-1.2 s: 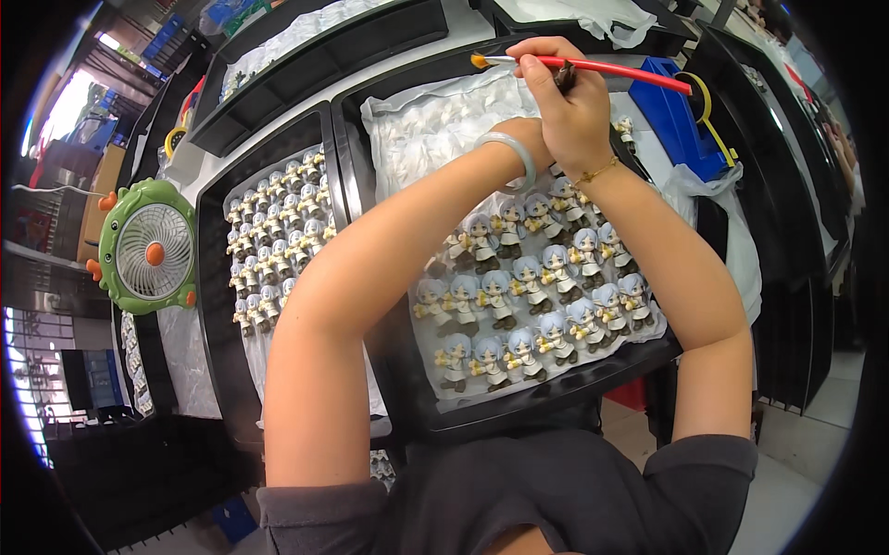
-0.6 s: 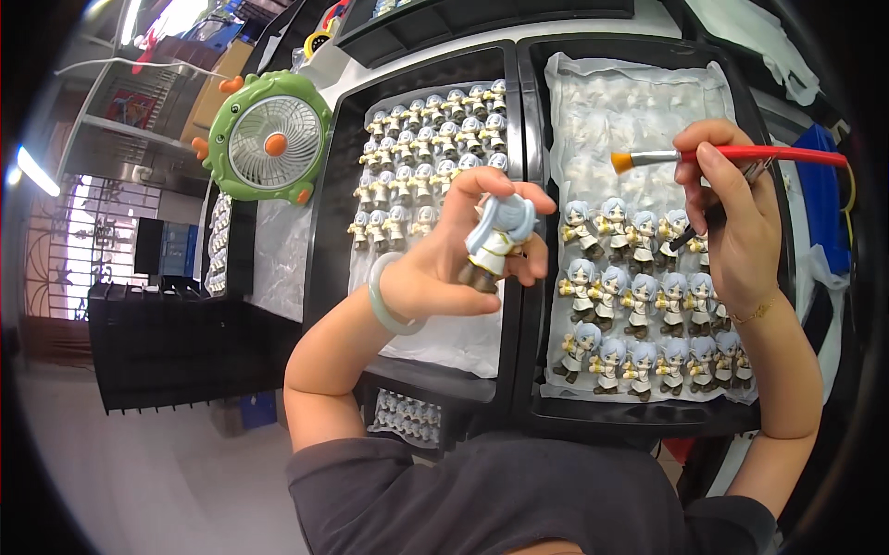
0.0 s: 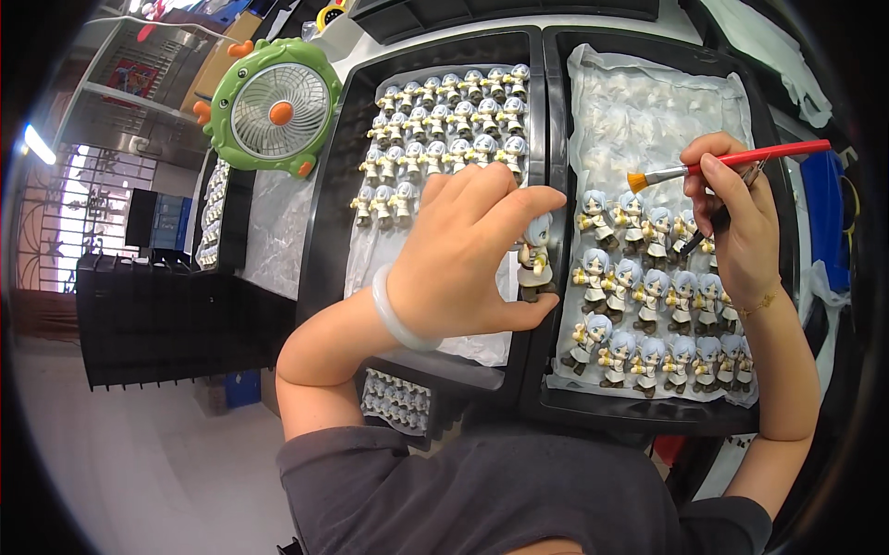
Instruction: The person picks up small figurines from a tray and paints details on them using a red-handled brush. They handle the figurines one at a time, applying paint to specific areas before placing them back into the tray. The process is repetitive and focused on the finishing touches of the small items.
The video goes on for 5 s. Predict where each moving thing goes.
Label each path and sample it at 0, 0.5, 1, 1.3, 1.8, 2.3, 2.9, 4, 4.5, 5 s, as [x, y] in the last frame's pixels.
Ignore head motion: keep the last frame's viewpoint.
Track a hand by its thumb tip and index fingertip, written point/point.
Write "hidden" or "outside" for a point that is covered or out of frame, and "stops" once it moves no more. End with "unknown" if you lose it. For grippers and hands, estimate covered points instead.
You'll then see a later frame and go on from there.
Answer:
red-handled paintbrush: [729, 160] [731, 155] [733, 151] [748, 147] [748, 145] [790, 160] [834, 183] [752, 165] [739, 167] [755, 163]
black pen: [717, 222] [719, 219] [720, 216] [735, 212] [736, 209] [794, 194] [799, 184] [733, 213] [723, 217] [737, 216]
blue-haired figurine: [536, 257] [532, 262] [451, 200] [460, 212] [457, 202] stops
blue-haired figurine: hidden hidden hidden hidden hidden [779, 219] hidden [545, 264] [516, 221] [483, 211]
left hand: [531, 288]/[555, 207] [536, 298]/[546, 213] [450, 226]/[456, 167] [452, 237]/[455, 186] [440, 237]/[445, 182] [490, 214]/[524, 151] [765, 187]/[746, 170] [528, 289]/[550, 204] [502, 252]/[509, 157] [468, 234]/[480, 182]

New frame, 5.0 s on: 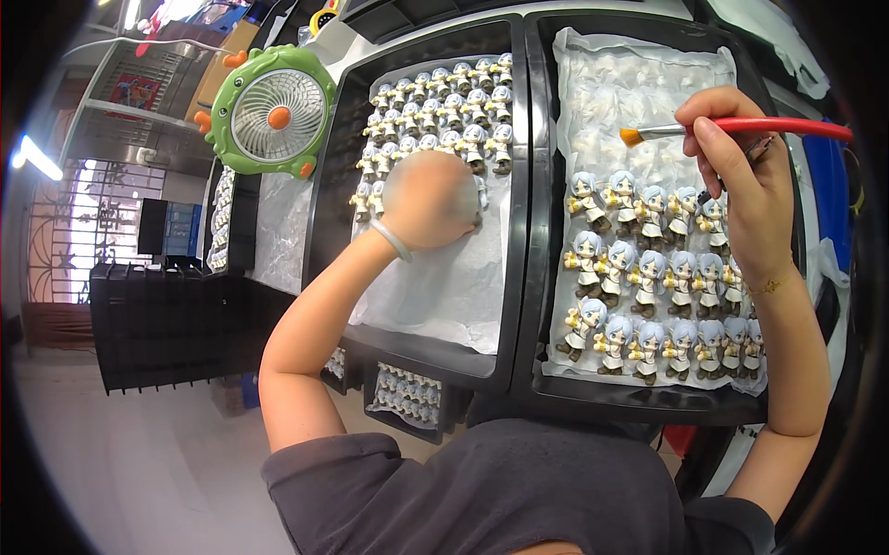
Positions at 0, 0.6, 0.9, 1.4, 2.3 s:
red-handled paintbrush: [736, 125] [756, 115] [760, 108] [740, 114] [719, 137]
black pen: [722, 185] [757, 152] [761, 148] [737, 161] [715, 189]
blue-haired figurine: [588, 201] [586, 197] [585, 194] [520, 237] [548, 277]
left hand: [463, 225]/[470, 172] [582, 190]/[587, 180] [563, 198]/[586, 143] [493, 286]/[544, 174] [525, 306]/[556, 222]
right hand: [704, 121]/[680, 119] [714, 109]/[688, 106] [722, 100]/[694, 96] [707, 109]/[684, 112] [703, 139]/[681, 135]

